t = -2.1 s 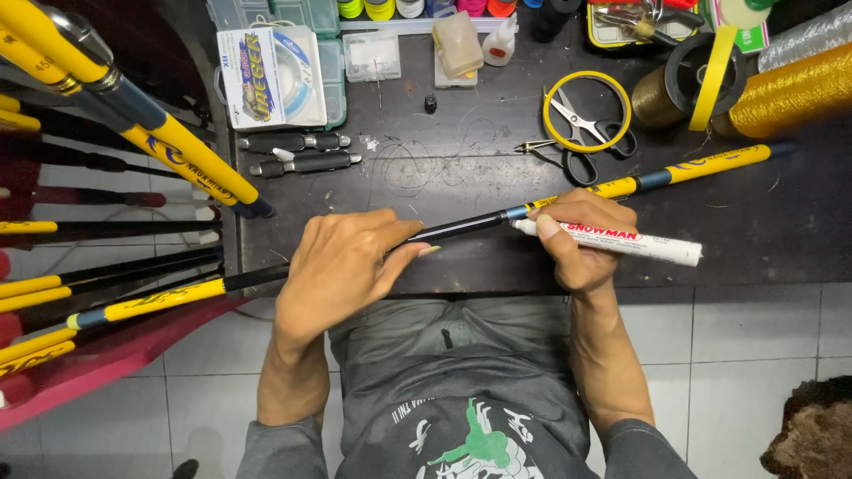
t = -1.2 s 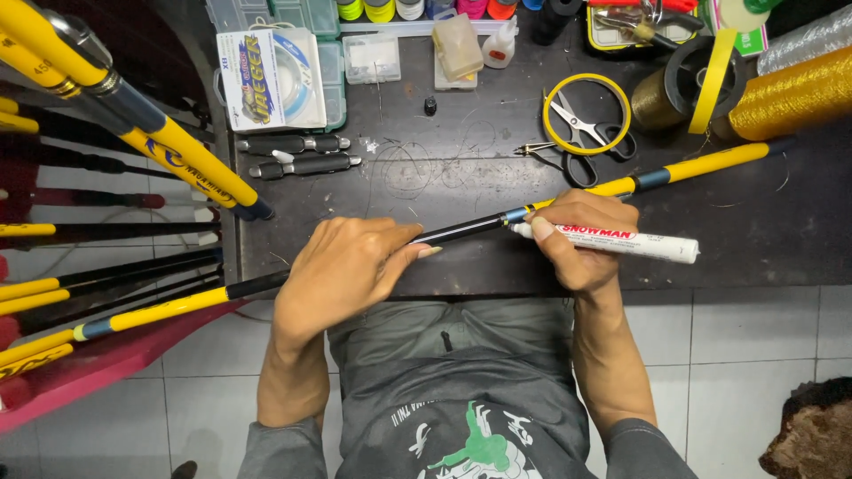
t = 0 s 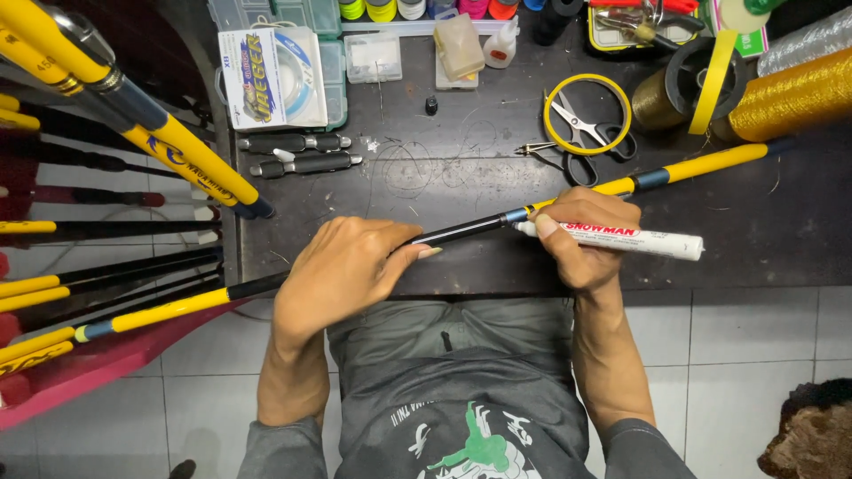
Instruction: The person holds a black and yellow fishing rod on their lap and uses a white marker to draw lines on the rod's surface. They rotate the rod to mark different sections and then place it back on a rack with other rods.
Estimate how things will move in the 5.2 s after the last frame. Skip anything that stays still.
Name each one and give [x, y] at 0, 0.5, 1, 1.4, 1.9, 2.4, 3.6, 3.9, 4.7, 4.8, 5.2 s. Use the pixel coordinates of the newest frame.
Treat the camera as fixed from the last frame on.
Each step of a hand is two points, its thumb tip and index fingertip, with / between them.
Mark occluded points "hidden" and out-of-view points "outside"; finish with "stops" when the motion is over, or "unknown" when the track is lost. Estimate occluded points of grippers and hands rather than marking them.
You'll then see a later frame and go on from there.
white Snowman marker: [608, 237] [609, 246] [603, 241] [605, 241] [606, 240] [605, 239] [604, 233] [602, 234] [605, 235] [615, 232] [662, 222]
left hand: [422, 250]/[422, 236] [423, 254]/[425, 238] [422, 251]/[423, 240] [422, 253]/[424, 239] [421, 254]/[423, 240] [421, 254]/[423, 240] [422, 252]/[423, 241] [420, 252]/[422, 241] [419, 250]/[424, 235] [420, 249]/[424, 234] [409, 249]/[404, 232]
right hand: [534, 219]/[536, 228] [537, 225]/[535, 231] [528, 224]/[529, 233] [530, 223]/[534, 232] [531, 221]/[534, 233] [528, 223]/[533, 232] [525, 218]/[529, 230] [524, 220]/[525, 230] [529, 222]/[530, 228] [544, 217]/[536, 212] [633, 186]/[634, 171]

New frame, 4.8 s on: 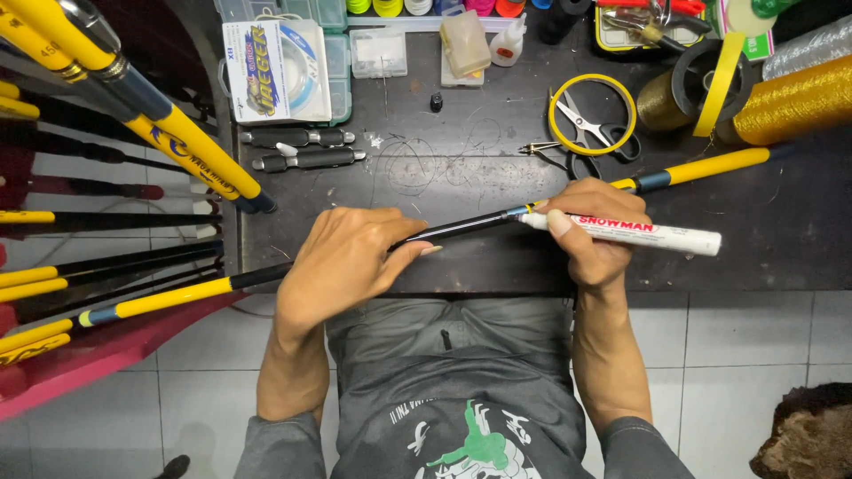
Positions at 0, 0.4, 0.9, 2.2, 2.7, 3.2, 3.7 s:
black and yellow fishing rod: [434, 233] [425, 234] [417, 241] [420, 248] [409, 252] [384, 256] [359, 278]
white Snowman marker: [620, 230] [667, 221] [707, 240] [602, 262] [696, 247] [736, 237] [779, 260]
left hand: [423, 245]/[427, 230] [412, 245]/[407, 228] [406, 249]/[398, 239] [409, 258]/[414, 246] [393, 258]/[397, 248] [376, 226]/[381, 255] [460, 355]/[436, 370]
right hand: [548, 214]/[541, 210] [638, 184]/[639, 169] [657, 218]/[687, 195] [527, 242]/[528, 237] [662, 214]/[672, 200] [685, 228]/[716, 210] [703, 214]/[761, 234]

